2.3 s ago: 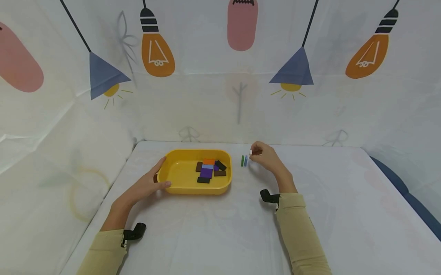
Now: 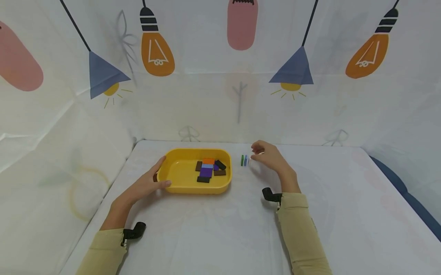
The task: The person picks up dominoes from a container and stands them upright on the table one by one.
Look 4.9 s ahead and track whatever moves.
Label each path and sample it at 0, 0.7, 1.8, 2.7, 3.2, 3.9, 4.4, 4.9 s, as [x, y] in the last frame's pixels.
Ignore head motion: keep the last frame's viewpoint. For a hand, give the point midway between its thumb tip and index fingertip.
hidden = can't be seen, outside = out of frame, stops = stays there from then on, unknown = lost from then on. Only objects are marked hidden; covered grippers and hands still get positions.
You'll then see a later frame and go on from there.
black domino: [203, 180] [203, 180] [203, 180] [203, 180] [202, 179] [201, 182] [201, 179] [205, 169]
right hand: [253, 153] [238, 153] [212, 169] [203, 181] [200, 184] [202, 184] [202, 183] [206, 174]

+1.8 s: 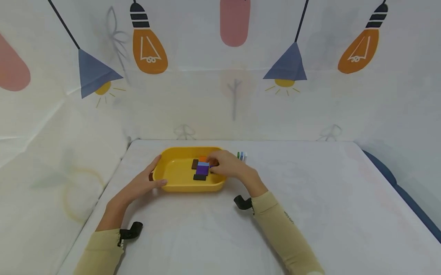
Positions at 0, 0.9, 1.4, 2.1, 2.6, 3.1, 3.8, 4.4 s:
black domino: [200, 177] [200, 177] [198, 177] [197, 180] [197, 178] [201, 167] [215, 156] [231, 150]
right hand: [208, 167] [199, 179] [196, 182] [198, 183] [198, 181] [201, 172] [215, 160] [231, 153]

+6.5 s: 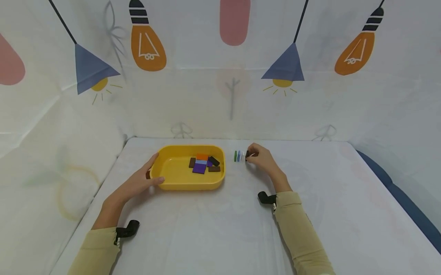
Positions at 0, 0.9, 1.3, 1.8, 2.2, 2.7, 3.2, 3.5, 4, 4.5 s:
right hand: [248, 157] [248, 158] [249, 158] [249, 157] [251, 152] [249, 148] [238, 150] [232, 151] [222, 152] [216, 154]

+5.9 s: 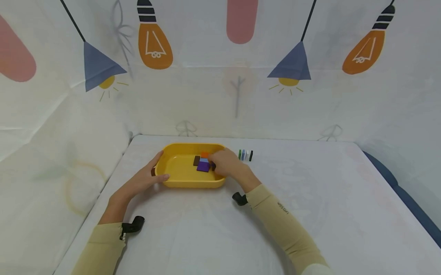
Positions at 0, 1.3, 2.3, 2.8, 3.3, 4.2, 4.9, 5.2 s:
brown domino: [214, 167] [212, 164] [215, 158] [217, 154] [226, 150] [240, 151] [251, 150] [254, 149]
right hand: [214, 169] [212, 169] [213, 164] [215, 160] [223, 155] [241, 151] [253, 151] [256, 151]

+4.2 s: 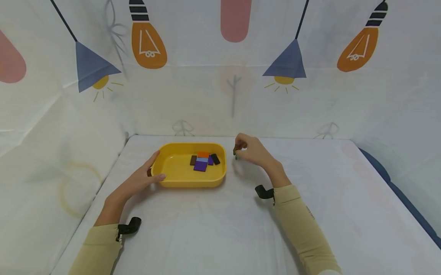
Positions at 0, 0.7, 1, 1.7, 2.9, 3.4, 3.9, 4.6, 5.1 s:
brown domino: [236, 150] [247, 149] [250, 148] [253, 149] [251, 155] stops
right hand: [237, 150] [249, 150] [252, 149] [257, 149] [254, 156] stops

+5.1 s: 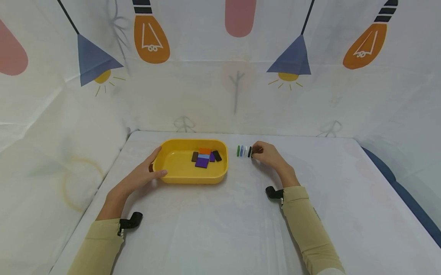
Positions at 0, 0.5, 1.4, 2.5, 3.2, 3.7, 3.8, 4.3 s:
right hand: [254, 153] [255, 152] [254, 142] [230, 148] [221, 151] [214, 154] [214, 153] [213, 157]

